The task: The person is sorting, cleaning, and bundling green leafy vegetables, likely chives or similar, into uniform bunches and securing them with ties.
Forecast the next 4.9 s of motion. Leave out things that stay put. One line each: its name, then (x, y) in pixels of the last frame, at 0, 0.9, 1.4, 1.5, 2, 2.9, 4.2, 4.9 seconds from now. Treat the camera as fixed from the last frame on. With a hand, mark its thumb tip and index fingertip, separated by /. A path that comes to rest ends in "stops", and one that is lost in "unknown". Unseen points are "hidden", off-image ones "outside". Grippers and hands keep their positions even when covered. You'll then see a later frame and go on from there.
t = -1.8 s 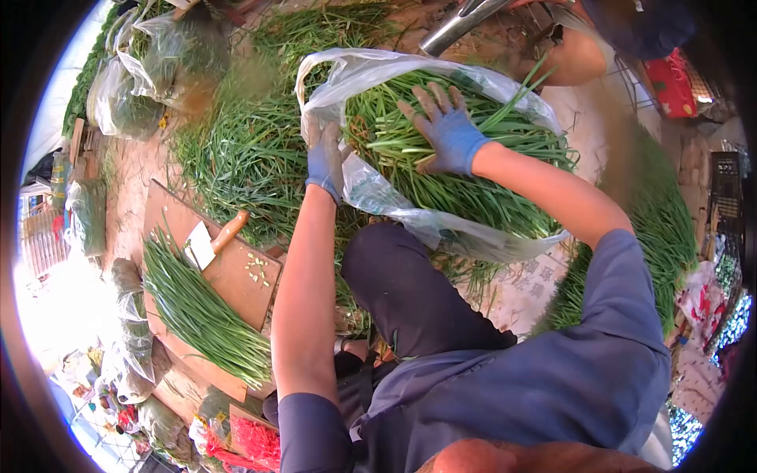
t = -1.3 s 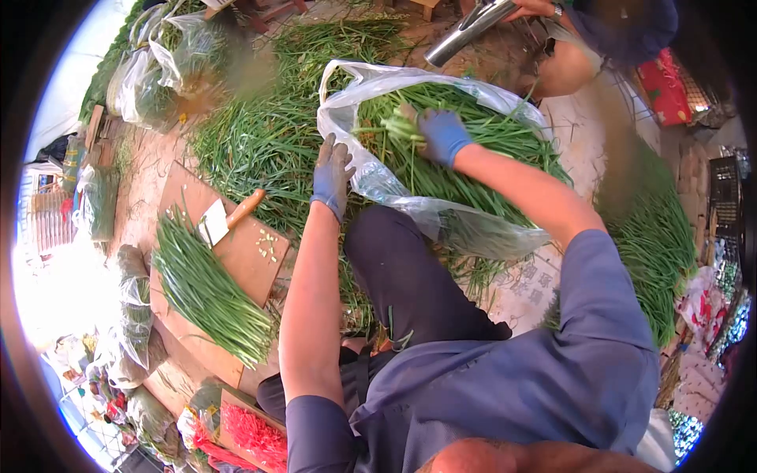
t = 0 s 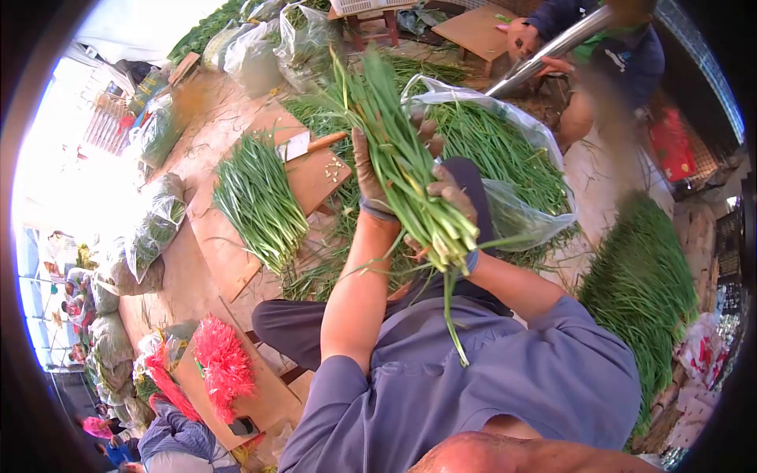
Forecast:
bunch of green chives: (405, 166) (350, 180) (330, 184) (333, 182) (340, 187) (367, 226) (261, 214) (182, 240)
left hand: (350, 133)/(409, 112) (341, 183)/(367, 174) (331, 202)/(336, 180) (332, 209)/(336, 185) (356, 240)/(365, 208) (296, 277)/(290, 262) (245, 181)/(252, 161) (86, 223)/(99, 217)
right hand: (422, 223)/(427, 188) (355, 162)/(341, 135) (432, 187)/(418, 166) (413, 191)/(401, 157) (317, 152)/(306, 140) (358, 218)/(352, 208) (247, 216)/(236, 126) (413, 266)/(414, 257)

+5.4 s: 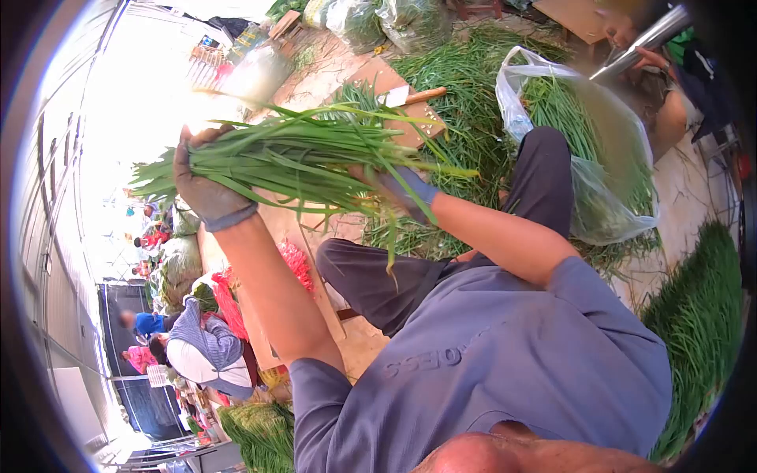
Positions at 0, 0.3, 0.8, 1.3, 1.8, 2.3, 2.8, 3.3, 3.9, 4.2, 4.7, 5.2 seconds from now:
bunch of green chives: (290, 156) (280, 180) (284, 188) (249, 215) (269, 185) (286, 174) (290, 171) (323, 182) (258, 213) (241, 214) (261, 227) (250, 224)
left hand: (183, 145)/(196, 137) (185, 203)/(190, 193) (209, 208)/(226, 187) (198, 221)/(200, 210) (206, 197)/(215, 185) (218, 187)/(222, 180) (207, 194)/(213, 181) (213, 181)/(221, 172) (157, 233)/(165, 229) (138, 229)/(148, 235) (161, 256)/(166, 254) (158, 246)/(165, 251)
right hand: (357, 181)/(358, 165) (425, 172)/(424, 171) (349, 185)/(354, 178) (432, 187)/(426, 183) (413, 182)/(402, 180) (356, 172)/(346, 181) (442, 207)/(432, 211) (355, 191)/(348, 172) (464, 169)/(449, 157) (436, 213)/(441, 184) (355, 202)/(357, 198) (454, 231)/(466, 214)

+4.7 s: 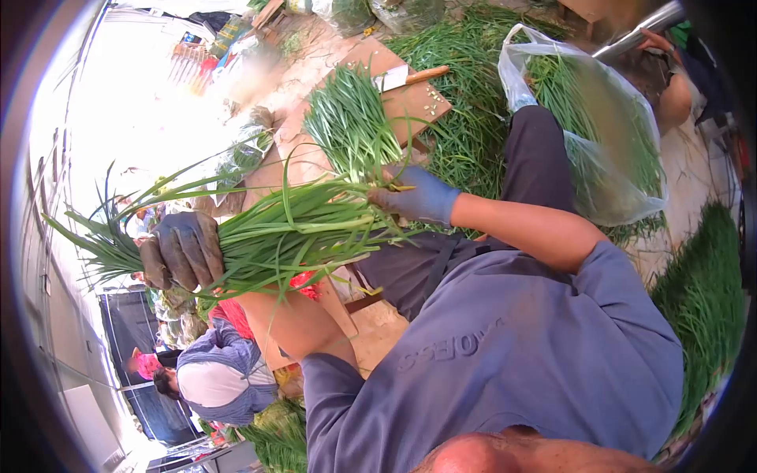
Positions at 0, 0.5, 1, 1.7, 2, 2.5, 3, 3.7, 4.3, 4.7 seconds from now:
bunch of green chives: (266, 236) (253, 234) (261, 222) (277, 213) (271, 210) (274, 211) (301, 199) (294, 177) (299, 175) (304, 174)
left hand: (154, 286)/(160, 284) (149, 273)/(158, 279) (154, 230)/(171, 253) (185, 219)/(187, 202) (184, 216)/(185, 203) (179, 227)/(178, 213) (199, 205)/(206, 195) (203, 201)/(205, 184) (206, 200)/(208, 182) (218, 196)/(222, 182)
right hand: (369, 196)/(369, 190) (472, 220)/(483, 200) (433, 198)/(425, 184) (452, 205)/(438, 197) (423, 219)/(425, 187) (452, 217)/(456, 200) (375, 164)/(372, 160) (418, 212)/(415, 199) (380, 173)/(374, 175) (387, 165)/(384, 159)

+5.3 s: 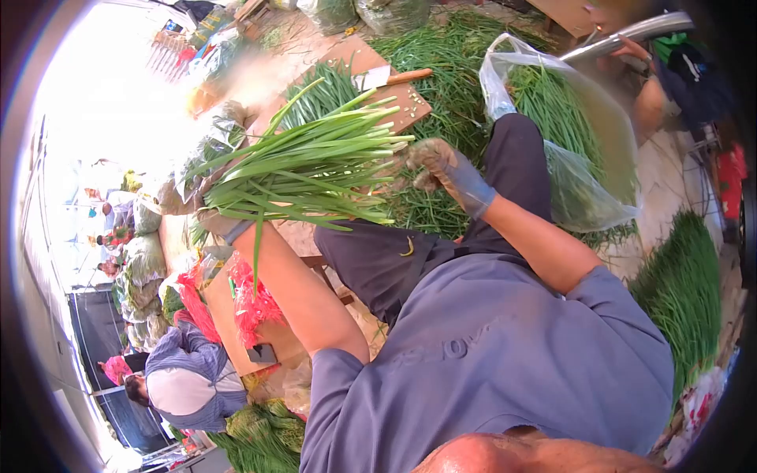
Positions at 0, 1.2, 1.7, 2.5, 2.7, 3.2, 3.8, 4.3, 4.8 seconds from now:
bunch of green chives: (296, 166) (256, 170) (257, 168) (295, 153) (294, 154) (291, 157) (276, 160) (273, 165) (249, 171)
left hand: (197, 191)/(208, 173) (160, 207)/(165, 197) (164, 179)/(170, 158) (190, 162)/(197, 148) (189, 168)/(194, 158) (185, 167)/(187, 150) (186, 175)/(191, 158) (179, 195)/(184, 186) (151, 203)/(156, 189)
right hand: (420, 154)/(411, 161) (435, 195)/(439, 184) (343, 226)/(326, 210) (350, 214)/(344, 209) (348, 205)/(348, 205) (341, 214)/(349, 205) (354, 165)/(347, 163) (484, 106)/(469, 104) (453, 201)/(457, 190)

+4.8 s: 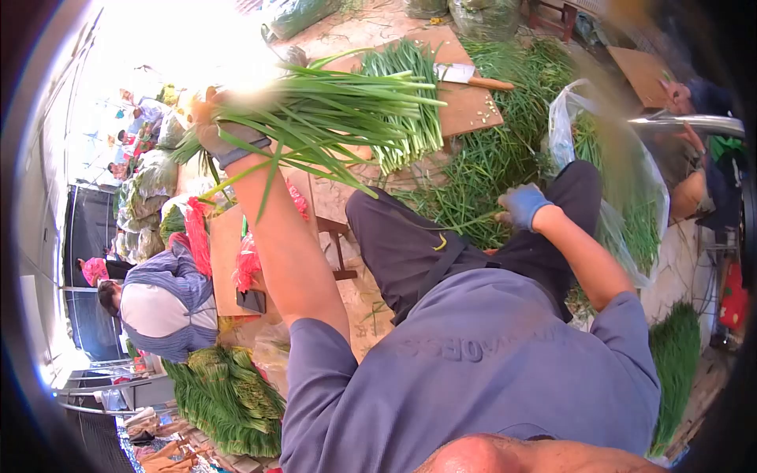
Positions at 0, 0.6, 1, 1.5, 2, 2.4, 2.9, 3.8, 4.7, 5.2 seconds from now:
bunch of green chives: (319, 112) (360, 101) (357, 94) (359, 88) (462, 110) (531, 131) (569, 124) (609, 153) (601, 125) (573, 129)
single chive stalk: hidden hidden hidden hidden hidden hidden hidden (421, 85) (506, 135) (498, 171)
left hand: (202, 108)/(214, 96) (281, 47)/(290, 51) (259, 44)/(268, 44) (255, 32)/(269, 24) (508, 15)/(502, 23) (479, 89)/(480, 83) (501, 95)/(456, 28) (431, 71)/(440, 76) (510, 146)/(503, 160) (462, 162)/(449, 130)
right hand: (501, 213)/(506, 205) (430, 214)/(424, 166) (476, 225)/(468, 211) (483, 246)/(472, 184) (463, 72)/(451, 55) (546, 93)/(516, 78) (602, 139)/(548, 120) (634, 143)/(585, 119) (582, 103)/(575, 102) (560, 116)/(551, 114)

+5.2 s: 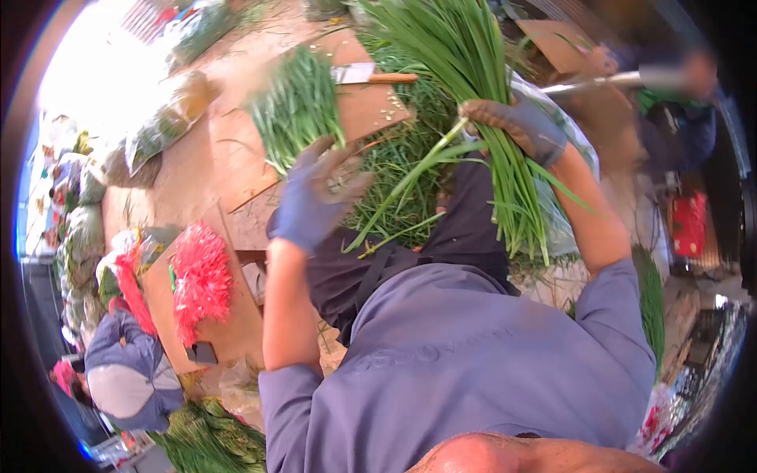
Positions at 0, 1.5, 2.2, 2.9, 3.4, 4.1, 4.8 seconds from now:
bunch of green chives: (487, 118) (553, 107) (492, 117) (425, 121) (384, 105) (356, 93) (304, 86)
left hand: (366, 178)/(347, 144) (311, 191)/(318, 175) (355, 191)/(358, 176) (426, 180)/(393, 131) (401, 145)/(423, 129) (411, 115)/(416, 96) (409, 140)/(402, 122)
right hand: (471, 107)/(460, 105) (549, 83)/(535, 79) (485, 54)/(459, 53) (417, 57)/(397, 57) (381, 30)/(373, 31) (444, 178)/(449, 158) (414, 178)/(405, 184)

